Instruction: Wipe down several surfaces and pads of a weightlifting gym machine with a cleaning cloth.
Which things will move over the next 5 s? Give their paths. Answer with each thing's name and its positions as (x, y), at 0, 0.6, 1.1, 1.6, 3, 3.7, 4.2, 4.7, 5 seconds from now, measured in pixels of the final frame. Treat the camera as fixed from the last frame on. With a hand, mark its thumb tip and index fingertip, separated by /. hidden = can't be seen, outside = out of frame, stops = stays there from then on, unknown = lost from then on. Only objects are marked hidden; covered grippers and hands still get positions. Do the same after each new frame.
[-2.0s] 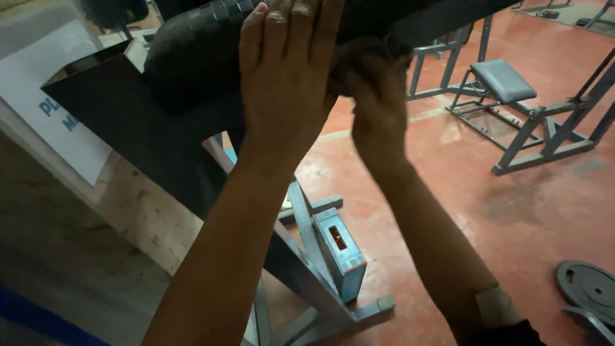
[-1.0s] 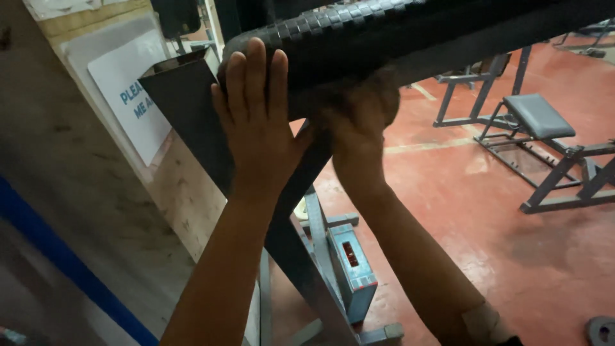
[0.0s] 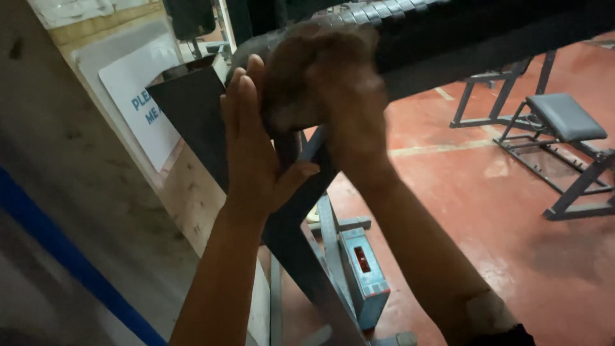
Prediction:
brown striped cleaning cloth: (306, 72) (487, 38) (355, 113) (335, 168) (318, 155) (288, 170) (279, 217) (274, 217) (220, 160)
left hand: (315, 167)/(248, 82) (326, 121)/(283, 52) (343, 141)/(315, 87) (340, 193)/(322, 149) (315, 208)/(279, 172) (309, 226)/(284, 187) (314, 257)/(305, 228) (307, 235)/(292, 216) (297, 178)/(251, 145)
right hand: (310, 92)/(303, 67) (319, 123)/(319, 90) (346, 132)/(349, 114) (317, 192)/(315, 172) (296, 164)/(301, 140) (277, 218)/(281, 181) (297, 223)/(296, 213) (302, 222)/(296, 212) (327, 234)/(324, 218)

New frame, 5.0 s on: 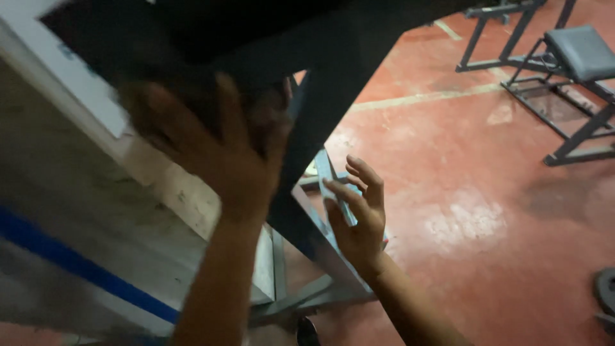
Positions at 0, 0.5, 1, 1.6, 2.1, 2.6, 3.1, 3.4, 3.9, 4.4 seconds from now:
brown striped cleaning cloth: (197, 115) (264, 191) (353, 113) (341, 161) (335, 188) (331, 204) (327, 209) (324, 214) (330, 221) (328, 219)
left hand: (292, 136)/(234, 96) (302, 210)/(291, 190) (323, 184)/(313, 130) (329, 139)/(294, 96) (332, 194)/(333, 165) (326, 197)/(330, 177) (329, 199)/(327, 178) (334, 213)/(330, 183) (323, 213)/(327, 199) (318, 221)/(310, 212)
right hand: (329, 200)/(325, 181) (305, 207)/(297, 180) (348, 150)/(341, 142) (320, 182)/(324, 167) (312, 222)/(311, 208) (321, 223)/(316, 212) (315, 217)/(313, 204) (323, 229)/(323, 216) (326, 234)/(330, 217) (326, 237)/(328, 223)

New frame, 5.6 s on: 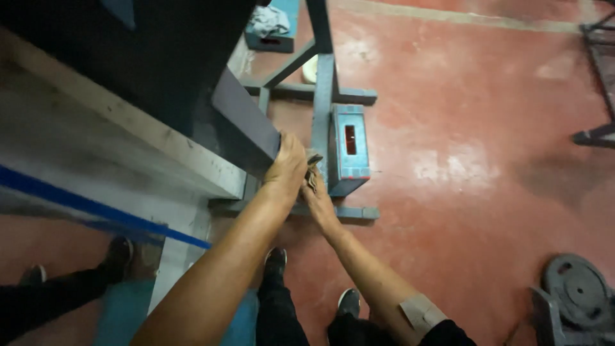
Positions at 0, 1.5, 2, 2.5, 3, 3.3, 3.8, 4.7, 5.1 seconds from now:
brown striped cleaning cloth: (312, 168) (317, 172) (356, 134) (356, 139) (357, 136) (359, 110) (356, 106) (357, 112) (358, 111)
left hand: (296, 165)/(290, 150) (312, 178)/(302, 171) (343, 183)/(333, 165) (355, 147)/(349, 139) (345, 144)/(332, 134) (345, 142)/(335, 133) (345, 141)/(336, 131) (347, 136)/(336, 136) (346, 131)/(336, 131)
right hand: (302, 183)/(307, 166) (316, 184)/(320, 174) (350, 152)/(352, 132) (354, 157)/(352, 150) (356, 154)/(358, 136) (355, 132)/(357, 114) (355, 125)/(355, 104) stops

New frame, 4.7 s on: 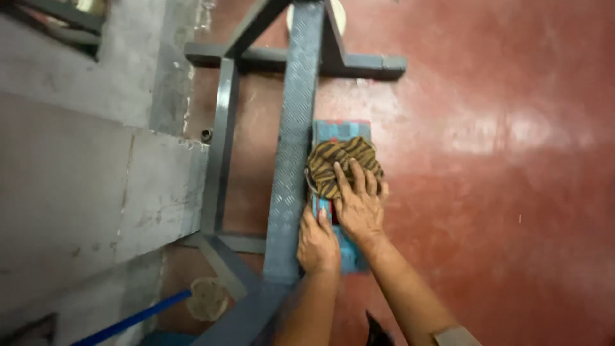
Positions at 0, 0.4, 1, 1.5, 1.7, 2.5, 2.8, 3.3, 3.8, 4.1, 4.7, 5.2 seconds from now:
brown striped cleaning cloth: (343, 167) (344, 167) (342, 147) (329, 138) (323, 134) (353, 160) (350, 187) (352, 217) (356, 211) (347, 205) (355, 119) (348, 119)
blue and red plastic crate: (341, 196) (341, 196) (341, 196) (341, 196) (341, 196) (341, 196) (341, 196) (341, 196) (341, 196) (341, 196) (341, 196) (348, 183)
left hand: (323, 210)/(309, 203) (322, 204)/(308, 197) (322, 203)/(306, 197) (324, 204)/(310, 195) (323, 203)/(310, 196) (320, 206)/(310, 195) (318, 205)/(311, 196) (315, 203)/(310, 188) (317, 198)/(310, 187) (321, 201)/(311, 188) (332, 201)/(314, 189) (343, 200)/(313, 189)
right hand: (338, 195)/(338, 164) (346, 195)/(343, 162) (339, 172)/(342, 140) (326, 162)/(323, 130) (322, 165)/(315, 135) (352, 192)/(349, 159) (352, 210)/(343, 179) (354, 239)/(343, 216) (356, 232)/(350, 205) (347, 228)/(341, 202) (361, 146)/(356, 113) (349, 139)/(353, 108)

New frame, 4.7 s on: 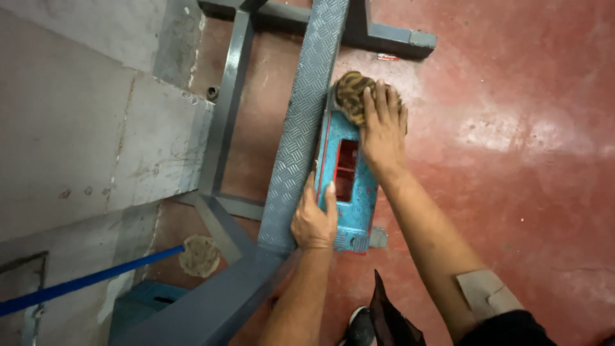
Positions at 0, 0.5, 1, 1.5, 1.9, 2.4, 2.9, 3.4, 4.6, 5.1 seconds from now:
brown striped cleaning cloth: (363, 99) (355, 97) (350, 95) (342, 95) (341, 98) (345, 90) (362, 95) (361, 125) (309, 156) (310, 188)
blue and red plastic crate: (350, 171) (348, 162) (351, 161) (329, 163) (323, 174) (327, 170) (336, 171) (340, 175) (326, 149) (341, 154)
left hand: (329, 186)/(311, 171) (340, 185)/(309, 170) (340, 190)/(305, 173) (324, 192)/(296, 175) (318, 197)/(292, 183) (317, 193)/(295, 181) (327, 193)/(308, 179) (333, 192)/(310, 180) (336, 204)/(290, 194) (313, 208)/(281, 192)
right hand: (366, 129)/(365, 92) (354, 120)/(362, 86) (354, 113)/(358, 85) (346, 113)/(352, 88) (345, 115)/(351, 101) (350, 110)/(356, 96) (369, 111)/(374, 97) (372, 142)/(351, 119) (317, 187)/(288, 165) (325, 214)/(307, 181)

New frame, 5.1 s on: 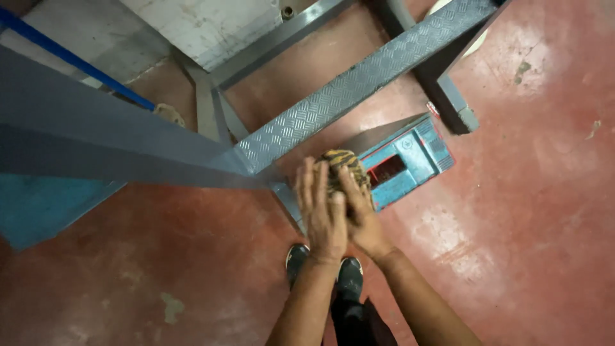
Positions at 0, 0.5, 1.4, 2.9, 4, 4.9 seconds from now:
brown striped cleaning cloth: (344, 177) (325, 184) (357, 159) (355, 195) (350, 195) (368, 185)
blue and red plastic crate: (386, 170) (366, 171) (401, 165) (400, 172) stops
left hand: (342, 194)/(319, 162) (367, 202)/(344, 165) (376, 181)/(383, 153) (375, 214)/(377, 191) (373, 201)/(376, 183) (372, 186)/(364, 157)
right hand: (334, 206)/(343, 170) (366, 152)/(391, 116) (394, 164)/(409, 143) (393, 164)/(406, 138) (389, 167)/(402, 141) (396, 169)/(402, 147)

